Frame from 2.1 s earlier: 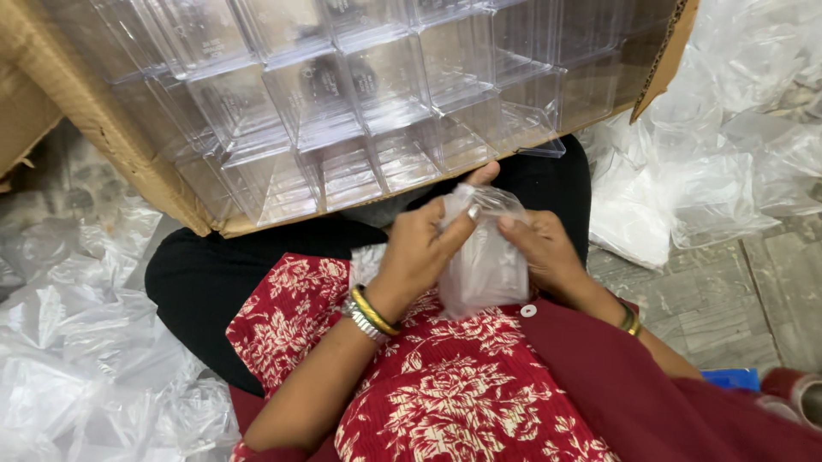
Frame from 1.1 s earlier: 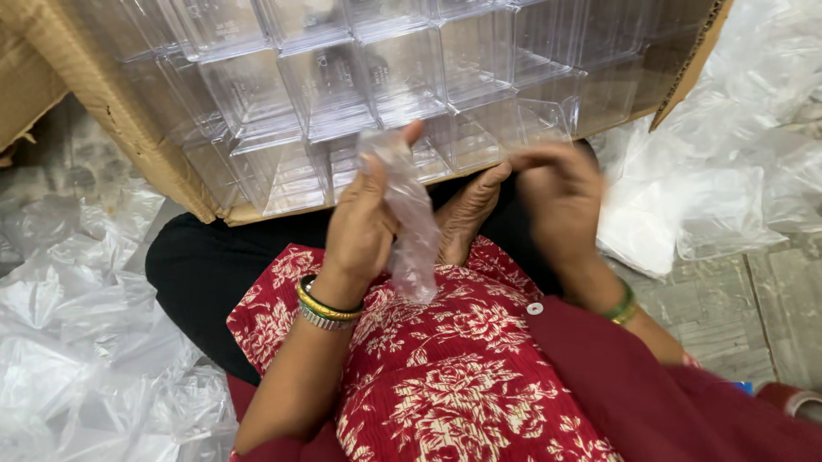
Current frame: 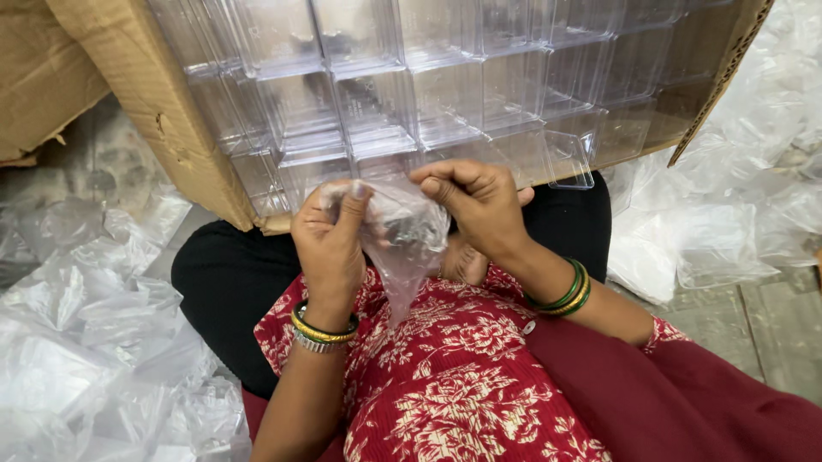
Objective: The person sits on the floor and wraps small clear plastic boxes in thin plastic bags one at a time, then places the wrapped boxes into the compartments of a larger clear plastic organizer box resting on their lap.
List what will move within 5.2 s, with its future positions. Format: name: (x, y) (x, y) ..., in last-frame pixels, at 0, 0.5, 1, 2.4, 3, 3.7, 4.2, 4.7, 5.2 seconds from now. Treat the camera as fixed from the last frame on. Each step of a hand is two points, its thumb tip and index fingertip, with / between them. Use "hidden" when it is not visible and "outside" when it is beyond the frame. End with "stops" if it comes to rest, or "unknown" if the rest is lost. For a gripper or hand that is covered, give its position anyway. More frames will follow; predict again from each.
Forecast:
thin clear plastic bag: (401, 237) (398, 175) (375, 140) (732, 207) hidden hidden hidden hidden hidden
flat packet of white plastic bags: (641, 263) (641, 263) (641, 263) (641, 263) (645, 251) (650, 237) (673, 257) (606, 255) (599, 261)
left hand: (355, 186)/(364, 189) (341, 141)/(332, 168) (324, 97)/(323, 131) (448, 169)/(444, 159) (468, 165)/(460, 157) (422, 215)/(417, 211) (407, 230)/(403, 225) (449, 245)/(447, 235) (502, 274)/(496, 229)
right hand: (429, 185)/(419, 173) (426, 89)/(437, 80) (427, 107)/(400, 69) (773, 204)/(775, 204) (637, 162)/(701, 140) (594, 257)/(632, 242) (694, 239)/(693, 242) (569, 265)/(590, 241) (544, 272)/(543, 261)

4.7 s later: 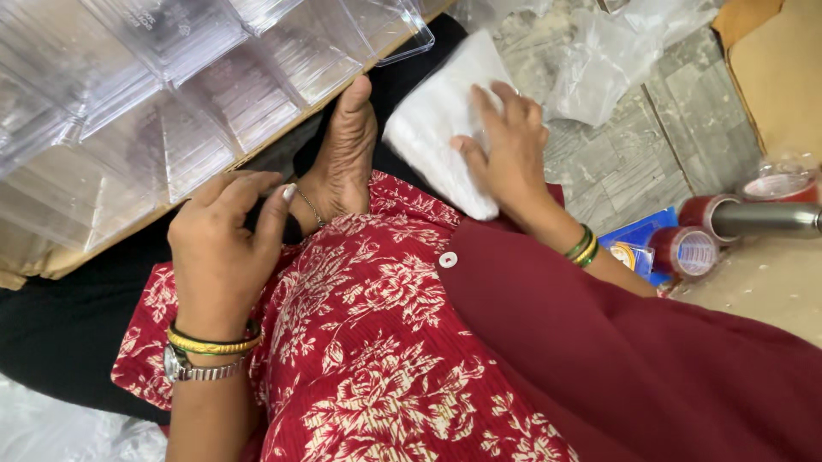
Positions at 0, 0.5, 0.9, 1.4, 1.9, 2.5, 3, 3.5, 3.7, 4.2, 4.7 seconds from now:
flat packet of white plastic bags: (447, 126) (393, 154) (379, 158) (380, 164) (380, 165) (378, 182) (387, 166) (395, 177) (388, 173) (408, 172) (433, 167)
left hand: (282, 188)/(274, 176) (368, 192)/(336, 141) (351, 196)/(309, 149) (349, 198)/(311, 154) (347, 194)/(316, 157) (401, 153)/(385, 116) (437, 171)/(420, 149) (439, 174)/(397, 176) (424, 161)/(383, 178) (347, 138)/(324, 122) (371, 135)/(353, 121)
right hand: (463, 140)/(474, 101) (427, 164)/(421, 152) (426, 141)/(406, 131) (402, 138)/(394, 132) (403, 127)/(397, 126) (426, 134)/(423, 126) (435, 147)/(435, 138) (434, 151)/(429, 136) (454, 93)/(453, 96) unknown

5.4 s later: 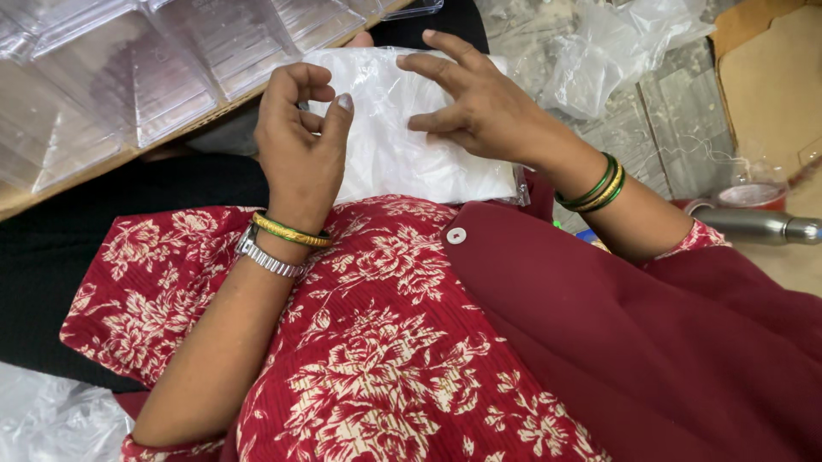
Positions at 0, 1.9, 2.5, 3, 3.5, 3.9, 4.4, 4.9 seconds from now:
left hand: (345, 98)/(325, 78) (349, 115)/(310, 91) (316, 109)/(319, 116) (327, 115)/(326, 115) (330, 115)/(329, 117) (331, 116)/(329, 118) (339, 118)/(330, 118) (349, 123)/(336, 114)
right hand: (436, 136)/(417, 130) (749, 55)/(767, 38) (447, 82)/(439, 60) (437, 83)/(441, 60) (428, 96)/(433, 69) (431, 104)/(436, 90) (454, 108)/(450, 99) (441, 112)/(446, 90)

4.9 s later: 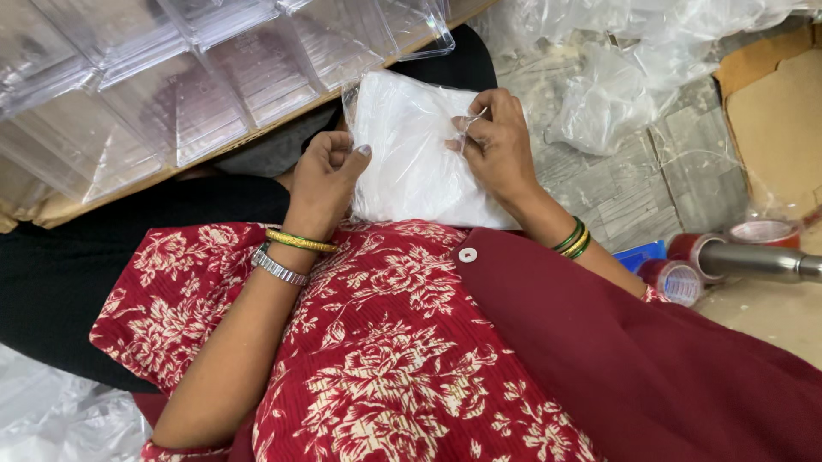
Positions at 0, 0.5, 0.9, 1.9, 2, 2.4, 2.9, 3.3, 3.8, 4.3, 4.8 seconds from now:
flat packet of white plastic bags: (426, 151) (435, 154) (551, 101) (597, 128) (618, 124) (561, 137) (563, 121) stops
bunch of thin white plastic bags: hidden hidden hidden hidden hidden hidden (592, 92) (468, 55) (300, 70) (272, 103) (277, 117)
left hand: (366, 152)/(355, 144) (364, 150)/(356, 142) (359, 148)/(347, 133) (402, 159)/(391, 136) (404, 159)/(395, 138) (413, 161)/(409, 147) (456, 160)/(444, 138) (444, 183)/(430, 99) (290, 182)/(288, 109) (167, 143)/(237, 100) (132, 138)/(205, 104)
right hand: (450, 144)/(455, 125) (491, 152)/(488, 145) (618, 115)/(623, 111) (701, 111)/(705, 110) (708, 114)/(711, 108) (666, 111)/(674, 99) (679, 97)/(687, 84) (570, 20)/(587, 4) (391, 38)/(402, 18) (335, 56)/(327, 42) (333, 77)/(322, 59)

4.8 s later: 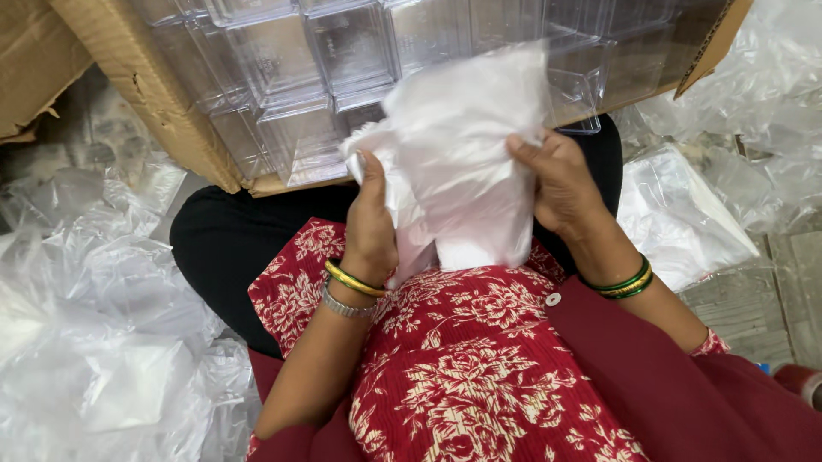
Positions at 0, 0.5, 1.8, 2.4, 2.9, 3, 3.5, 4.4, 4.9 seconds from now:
bunch of thin white plastic bags: (456, 160) (422, 158) (421, 195) (459, 181) (393, 186) (395, 181) (440, 191) (478, 127) (453, 105)
thin clear plastic bag: hidden hidden hidden hidden hidden hidden hidden (513, 46) (497, 54)
cardboard carton of clear boxes: (379, 71) (379, 71) (379, 71) (379, 71) (379, 71) (379, 71) (373, 28) outside outside
left hand: (362, 154)/(401, 139) (385, 161)/(397, 132) (393, 164)/(399, 149) (456, 164)/(442, 132) (386, 133)/(377, 99) (395, 131)/(378, 95) (440, 151)/(442, 128) (481, 46)/(477, 28) (453, 40)/(441, 29)
right hand: (511, 141)/(502, 125) (459, 145)/(449, 126) (409, 211)/(425, 205) (472, 113)/(461, 101) (429, 244)/(408, 227) (428, 238)/(410, 222) (729, 42)/outside (522, 57)/(543, 59) (535, 25)/(521, 1)

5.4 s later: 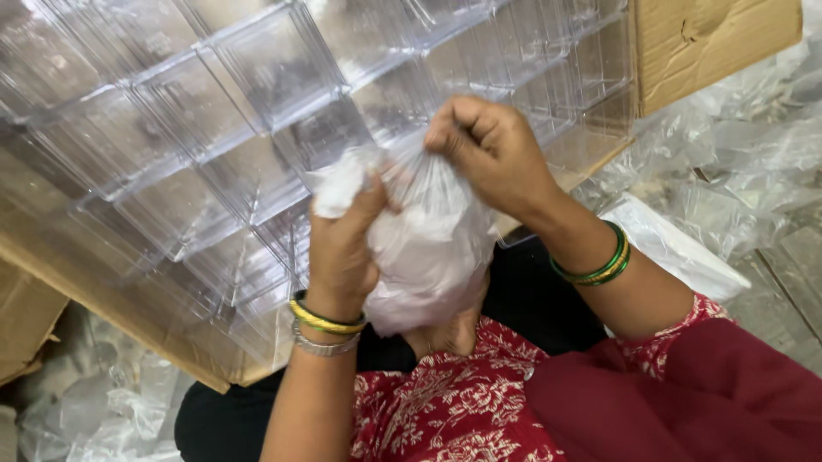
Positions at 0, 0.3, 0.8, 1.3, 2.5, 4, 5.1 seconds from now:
bunch of thin white plastic bags: (411, 244) (353, 175) (336, 129) (351, 146) (446, 311) (397, 349) (403, 371)
thin clear plastic bag: (424, 180) (381, 66) (354, 13) (382, 27) (659, 214) hidden hidden
left hand: (371, 175)/(382, 167) (311, 109)/(303, 90) outside (291, 35)/(306, 37) (467, 261)/(456, 234) (328, 281)/(366, 277) (373, 310)/(351, 294)
right hand: (429, 134)/(433, 145) outside/(434, 19) unknown

